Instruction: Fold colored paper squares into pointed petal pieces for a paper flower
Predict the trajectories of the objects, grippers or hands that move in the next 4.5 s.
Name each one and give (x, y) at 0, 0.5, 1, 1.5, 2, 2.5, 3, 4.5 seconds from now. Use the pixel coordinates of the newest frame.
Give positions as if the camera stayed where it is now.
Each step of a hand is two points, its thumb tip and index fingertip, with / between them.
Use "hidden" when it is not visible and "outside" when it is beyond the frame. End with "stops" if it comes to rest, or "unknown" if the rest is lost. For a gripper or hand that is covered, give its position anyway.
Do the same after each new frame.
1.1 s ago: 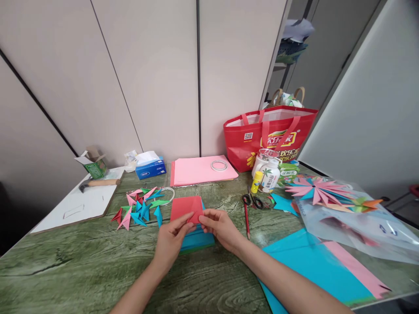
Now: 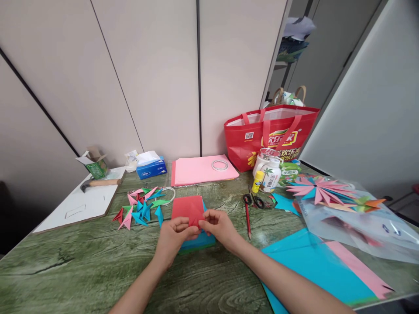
left hand: (200, 228)/(193, 222) (197, 224)/(190, 225) (197, 226)/(185, 235) (197, 224)/(190, 232) (192, 222)/(189, 221) (195, 227)/(193, 225) (197, 223)/(195, 227) (193, 218)/(195, 232)
right hand: (197, 221)/(203, 224) (197, 226)/(202, 225) (198, 226)/(202, 227) (199, 227)/(203, 226) (200, 222)/(198, 221) (197, 224)/(203, 235) (195, 223)/(200, 232) (196, 221)/(201, 225)

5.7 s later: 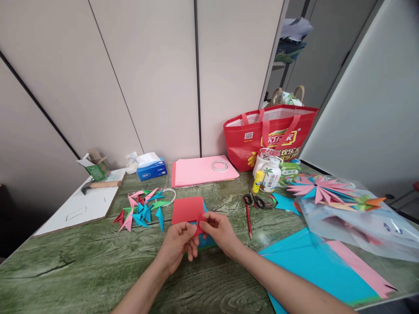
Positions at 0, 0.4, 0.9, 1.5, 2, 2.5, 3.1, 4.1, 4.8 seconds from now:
left hand: (200, 226)/(197, 237) (198, 222)/(199, 232) (200, 226)/(196, 235) (197, 227)/(200, 230) (201, 229)/(200, 234) (203, 227)/(199, 224) (198, 222)/(195, 225) (191, 228)/(196, 228) (194, 228)/(200, 221)
right hand: (198, 222)/(201, 227) (198, 223)/(202, 228) (197, 228)/(198, 228) (201, 217)/(204, 219) (200, 218)/(203, 220) (201, 217)/(203, 219) (198, 225)/(201, 225) (195, 233)/(198, 223) (198, 228)/(200, 216)

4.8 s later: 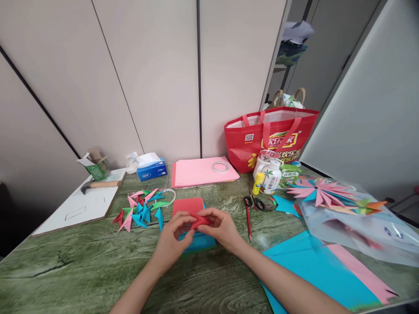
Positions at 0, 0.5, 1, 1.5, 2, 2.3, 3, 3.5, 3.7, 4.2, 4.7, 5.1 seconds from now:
right hand: (198, 229)/(200, 217) (198, 226)/(195, 220) (202, 225)/(196, 226) (202, 226)/(196, 219) (199, 229)/(196, 230) (200, 227)/(198, 228) (200, 227)/(198, 223) (198, 232)/(196, 225) (197, 234)/(196, 226) (198, 229)/(197, 231) (199, 228)/(198, 223) (198, 229)/(199, 227)

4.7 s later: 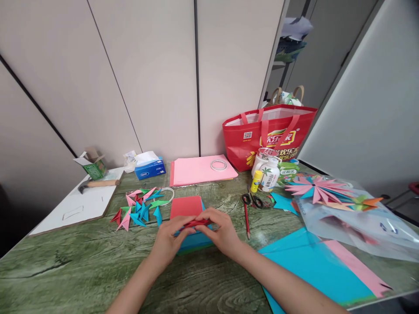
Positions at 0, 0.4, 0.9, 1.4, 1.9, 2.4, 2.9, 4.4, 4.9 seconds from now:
folded red paper petal: (196, 223) (197, 224) (196, 224) (193, 222) (190, 226) (189, 222) (193, 224) (188, 221) (185, 217)
black-handled scissors: (255, 201) (255, 201) (255, 201) (255, 201) (255, 201) (255, 201) (255, 201) (255, 201) (246, 199)
left hand: (194, 229)/(197, 221) (193, 226)/(198, 226) (195, 229)/(195, 229) (194, 224)/(194, 227) (188, 216)/(194, 226) (195, 226)/(193, 223) (196, 228)/(191, 226) (192, 223)/(191, 221) (188, 220)/(187, 217)
right hand: (196, 226)/(196, 222) (196, 228)/(197, 225) (195, 227)/(197, 223) (198, 222)/(200, 217) (201, 219)/(203, 218) (200, 221)/(197, 221) (198, 224)/(194, 226) (227, 197)/(226, 197) (250, 196)/(251, 193)

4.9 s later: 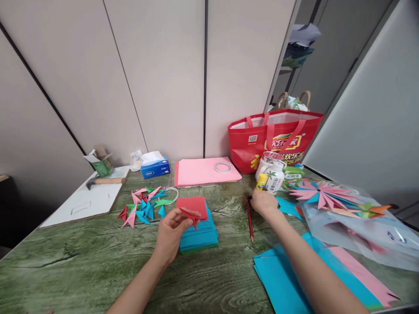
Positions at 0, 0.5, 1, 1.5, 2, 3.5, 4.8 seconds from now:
folded red paper petal: (191, 215) (181, 210) (185, 212) (179, 218) (180, 220) (189, 216) (193, 220)
black-handled scissors: (251, 201) (213, 216) (209, 232) (211, 233) (210, 235) (207, 231) (210, 225)
left hand: (194, 219)/(193, 215) (186, 214)/(182, 209) (188, 216)/(183, 213) (186, 217)/(183, 218) (185, 219)/(183, 221) (192, 217)/(190, 211) (196, 221)/(194, 214)
right hand: (254, 198)/(255, 195) (211, 229)/(203, 215) (218, 236)/(198, 248) (219, 238)/(200, 248) (214, 245)/(198, 250) (203, 244)/(200, 224) (208, 235)/(201, 224)

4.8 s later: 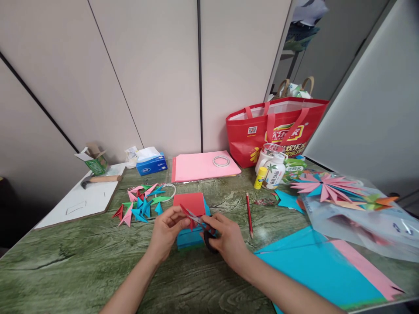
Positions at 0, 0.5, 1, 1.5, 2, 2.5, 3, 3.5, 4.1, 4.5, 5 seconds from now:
folded red paper petal: (189, 218) (187, 220) (187, 221) (188, 223) (191, 226) (190, 225) (193, 228) (193, 230) (194, 243) (203, 235) (196, 227)
black-handled scissors: (204, 227) (203, 227) (203, 228) (204, 227) (205, 228) (204, 228) (204, 228) (205, 227) (219, 215) stops
left hand: (192, 219)/(190, 212) (190, 217)/(189, 215) (190, 218)/(190, 218) (191, 218)/(190, 218) (194, 221)/(192, 223) (191, 217)/(191, 217) (194, 220)/(195, 223) (195, 221)/(195, 224) (200, 230)/(201, 233) (198, 223)/(206, 223) (200, 229)/(203, 228)
right hand: (205, 233)/(198, 222) (207, 233)/(198, 222) (211, 236)/(199, 225) (208, 235)/(200, 222) (213, 236)/(201, 226) (207, 233)/(199, 226) (207, 235)/(200, 223) (215, 236)/(202, 226) (208, 218)/(210, 207) (209, 216)/(215, 207) (205, 223)/(211, 212)

